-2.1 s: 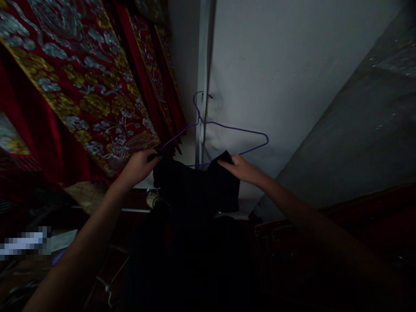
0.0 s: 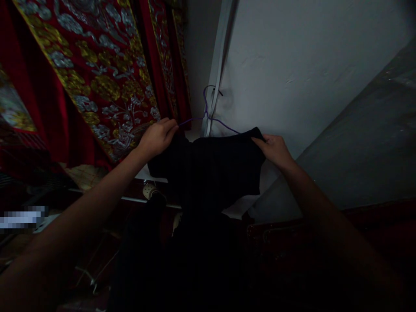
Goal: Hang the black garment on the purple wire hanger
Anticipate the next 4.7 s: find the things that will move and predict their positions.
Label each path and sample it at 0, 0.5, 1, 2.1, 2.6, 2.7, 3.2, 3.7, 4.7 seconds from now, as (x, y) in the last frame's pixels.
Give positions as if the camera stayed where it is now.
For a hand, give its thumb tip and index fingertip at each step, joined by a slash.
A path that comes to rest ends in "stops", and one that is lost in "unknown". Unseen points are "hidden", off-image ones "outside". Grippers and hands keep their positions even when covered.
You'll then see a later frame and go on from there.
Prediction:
black garment: (205, 186) (210, 186) (209, 182) (186, 187) (152, 223) (152, 225) (192, 176) (200, 186) (200, 188)
purple wire hanger: (208, 132) (208, 130) (207, 130) (168, 135) (176, 157) (176, 159) (228, 120) (221, 130) (221, 130)
left hand: (178, 128)/(176, 133) (181, 124)/(182, 127) (174, 132)/(176, 131) (171, 120)/(177, 122) (215, 119)/(229, 143) (224, 140)/(227, 141) (155, 156)/(172, 163) (182, 205)/(174, 199) (191, 216)/(185, 199)

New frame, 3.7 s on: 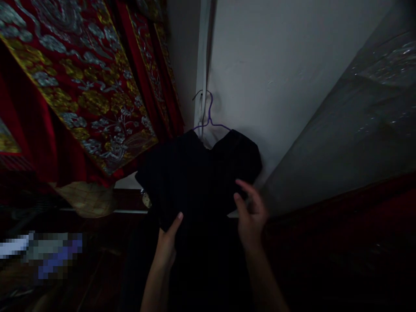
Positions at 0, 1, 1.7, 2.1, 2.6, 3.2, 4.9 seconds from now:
black garment: (198, 191) (198, 193) (205, 189) (204, 193) (201, 192) (200, 192) (200, 246)
left hand: (181, 212)/(174, 206) (192, 222)/(184, 205) (220, 225)/(220, 231) (208, 161)/(209, 142) (203, 147)/(205, 147) (205, 146)/(206, 148) (201, 207)/(203, 208)
right hand: (238, 194)/(239, 183) (203, 219)/(202, 227) (226, 145)/(223, 151) (221, 148)/(217, 155) (206, 152)/(206, 163) (211, 156)/(210, 163) (201, 215)/(189, 213)

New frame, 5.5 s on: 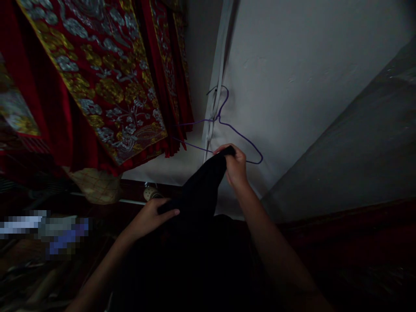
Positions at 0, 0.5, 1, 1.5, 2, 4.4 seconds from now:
black garment: (195, 208) (196, 208) (209, 213) (206, 213) (206, 207) (219, 191)
purple wire hanger: (214, 133) (214, 133) (214, 133) (214, 133) (231, 141) (215, 133)
left hand: (180, 211)/(179, 212) (174, 201)/(174, 199) (176, 173)/(174, 177) (170, 171)/(166, 173) (189, 145)/(191, 137) (175, 131)/(175, 134)

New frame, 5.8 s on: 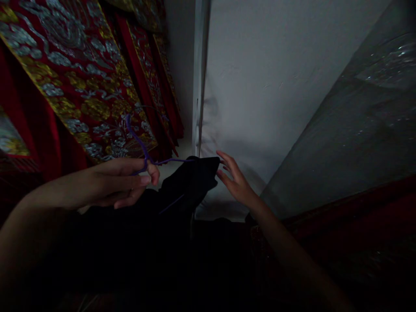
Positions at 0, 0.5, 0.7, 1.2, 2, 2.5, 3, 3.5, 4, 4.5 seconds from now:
black garment: (150, 225) (176, 194) (183, 178) (197, 200) (179, 198) (193, 202) stops
purple wire hanger: (150, 169) (178, 135) (197, 120) (198, 140) stops
left hand: (148, 182)/(153, 185) (124, 142)/(132, 142) (142, 162)/(141, 156) (169, 203)/(165, 199) (166, 221)/(165, 217) (182, 220)/(177, 211) (194, 220)/(194, 223) (194, 222)/(198, 222) stops
right hand: (216, 171)/(216, 153) (238, 119)/(236, 131) (261, 122)/(255, 134) (252, 174)/(258, 172) (188, 196)/(188, 202) (196, 215)/(200, 229) (204, 194)/(201, 199) (196, 215)/(199, 218) (196, 217)/(195, 223) (194, 216)/(196, 225)

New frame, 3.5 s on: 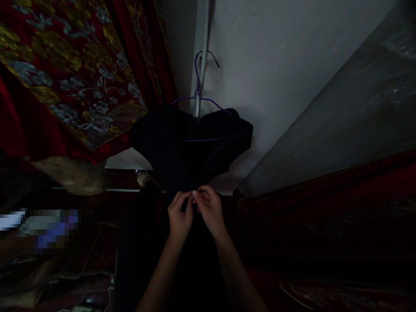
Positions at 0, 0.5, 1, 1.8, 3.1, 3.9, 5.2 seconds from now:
black garment: (192, 178) (190, 175) (191, 176) (187, 165) (191, 162) (182, 168) (188, 212)
left hand: (191, 196)/(195, 196) (191, 199)/(195, 196) (191, 198)/(195, 197) (191, 193)/(194, 195) (202, 115)/(202, 116) (118, 164)/(126, 168) (179, 193)/(181, 204)
right hand: (193, 190)/(196, 193) (194, 192)/(193, 197) (192, 191)/(193, 199) (196, 130)/(195, 137) (207, 113)/(207, 124) (183, 191)/(188, 199) unknown

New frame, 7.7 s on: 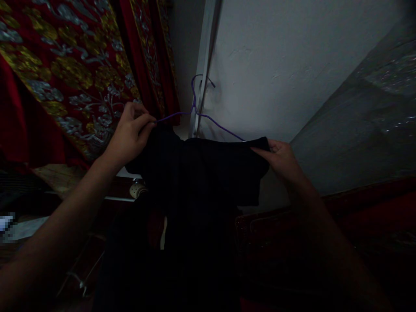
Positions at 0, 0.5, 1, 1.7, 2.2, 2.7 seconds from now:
black garment: (198, 186) (206, 183) (191, 181) (189, 172) (158, 214) (180, 187)
purple wire hanger: (195, 130) (192, 124) (193, 125) (157, 121) (149, 171) (210, 139)
left hand: (153, 124)/(157, 124) (160, 125)/(163, 119) (141, 135)/(142, 136) (154, 125)/(150, 130) (174, 133)/(196, 160) (143, 153)/(162, 153)

